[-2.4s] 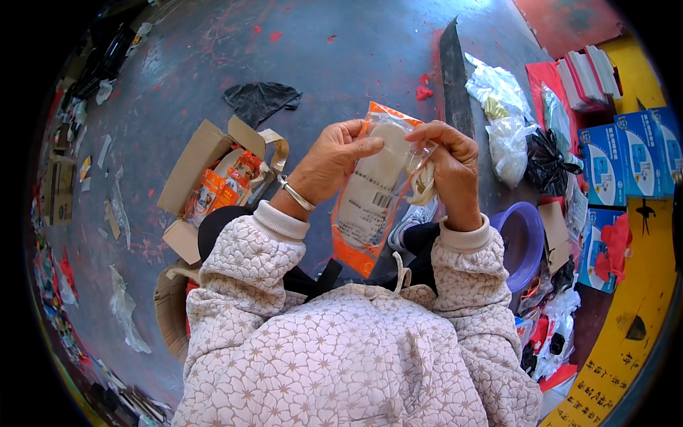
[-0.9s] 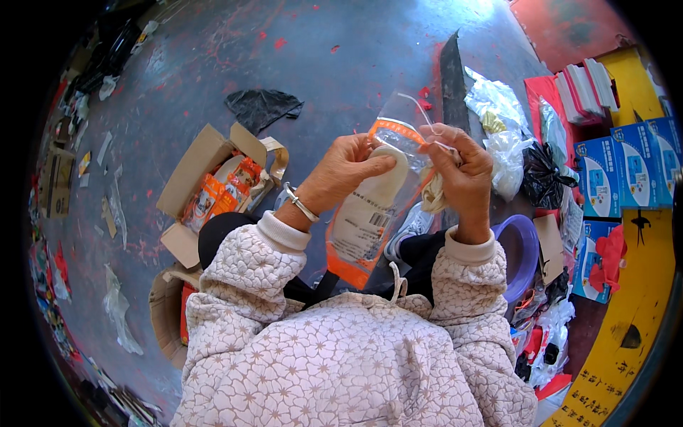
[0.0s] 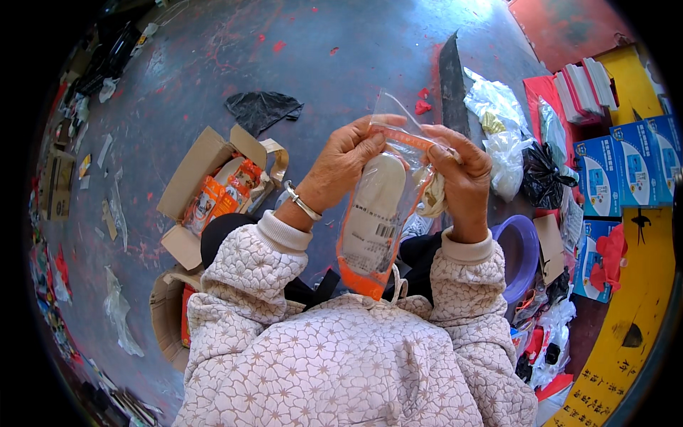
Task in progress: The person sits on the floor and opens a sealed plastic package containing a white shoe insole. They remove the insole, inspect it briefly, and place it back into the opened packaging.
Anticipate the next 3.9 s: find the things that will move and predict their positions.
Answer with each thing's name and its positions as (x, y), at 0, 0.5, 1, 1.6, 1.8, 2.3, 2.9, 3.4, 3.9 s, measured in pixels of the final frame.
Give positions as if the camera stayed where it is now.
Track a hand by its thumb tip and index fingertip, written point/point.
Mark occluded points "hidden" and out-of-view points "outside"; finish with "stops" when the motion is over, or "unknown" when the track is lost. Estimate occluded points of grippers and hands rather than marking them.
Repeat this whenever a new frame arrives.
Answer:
orange-edged clear package with white insole: (379, 209) (377, 208) (375, 214) (366, 194) (360, 198) (366, 191) (368, 185) (368, 189) (364, 189)
crumpled cream cloth: (433, 194) (433, 199) (429, 203) (450, 199) (421, 208) (420, 206) (422, 204) (418, 207) (412, 209)
left hand: (387, 132)/(403, 125) (372, 132)/(380, 138) (369, 132)/(380, 143) (384, 137)/(379, 96) (391, 144)/(388, 99) (391, 142)/(396, 149) (389, 131)/(391, 142) (382, 129)/(384, 151) (379, 127)/(377, 143)
right hand: (431, 148)/(424, 130) (439, 164)/(425, 158) (437, 171)/(423, 164) (462, 149)/(438, 135) (407, 162)/(404, 166) (408, 163)/(409, 166) (419, 158)/(416, 167) (420, 159)/(418, 174) (407, 163)/(398, 165)

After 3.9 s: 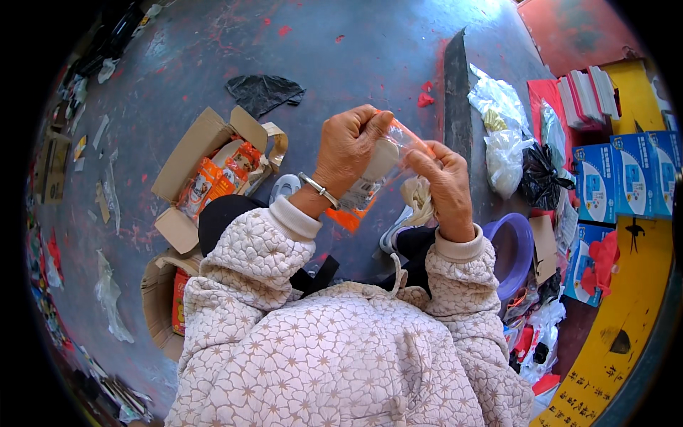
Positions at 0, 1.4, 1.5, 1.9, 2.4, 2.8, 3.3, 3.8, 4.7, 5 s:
orange-edged clear package with white insole: (370, 176) (374, 177) (380, 176) (375, 182) (380, 176) (385, 180) (391, 181) (413, 159) (398, 162) (402, 152)
crumpled cream cloth: (417, 199) (461, 180) (431, 192) (425, 192) (430, 194) (431, 193) (419, 198) (473, 183) (416, 191) (469, 183)
left hand: (390, 115)/(385, 130) (384, 118)/(384, 124) (397, 118)/(396, 126) (387, 113)/(389, 131) (391, 114)/(383, 132) (401, 120)/(407, 138) (409, 134)/(409, 146) (408, 163)/(406, 148) (397, 158)/(403, 136) (399, 148)/(407, 129)
right hand: (415, 153)/(405, 154) (472, 137)/(461, 137) (431, 143)/(426, 149) (426, 143)/(419, 147) (434, 143)/(425, 149) (431, 150)/(426, 155) (422, 155)/(417, 163) (502, 134)/(478, 121) (414, 160)/(427, 160) (481, 142)/(467, 145)

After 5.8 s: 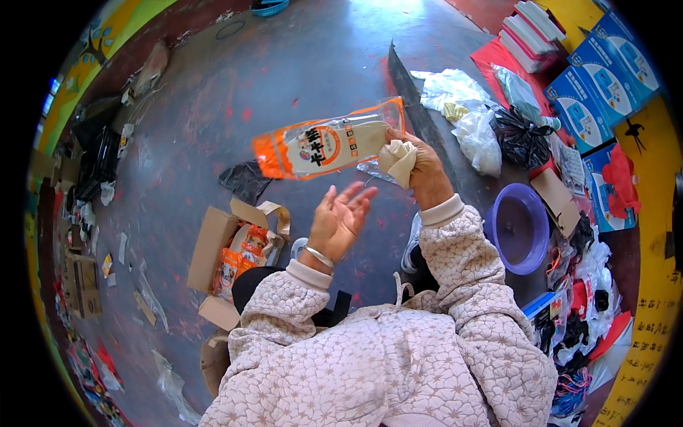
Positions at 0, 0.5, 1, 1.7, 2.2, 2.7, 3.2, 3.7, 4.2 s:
orange-edged clear package with white insole: (329, 143) (300, 168) (322, 175) (330, 179) (188, 272) (243, 246) (239, 243) (238, 251) (241, 248)
crumpled cream cloth: (397, 161) (359, 207) (372, 191) (386, 175) (404, 175) (396, 190) (417, 167) (413, 182) (377, 201)
left hand: (340, 186)/(364, 180) (312, 168)/(329, 156) (326, 171)/(341, 164) (348, 206)/(356, 192) (200, 293)/(199, 283) (237, 259)/(224, 253) (244, 266)/(234, 247) (242, 262)/(230, 250) (253, 263)/(239, 248)
right hand: (391, 126)/(385, 131) (350, 176)/(346, 181) (366, 155)/(369, 157) (383, 126)/(383, 131) (388, 142)/(390, 146) (379, 159)/(381, 162) (409, 132)/(409, 134) (405, 146)/(405, 150) (365, 170)/(367, 171)

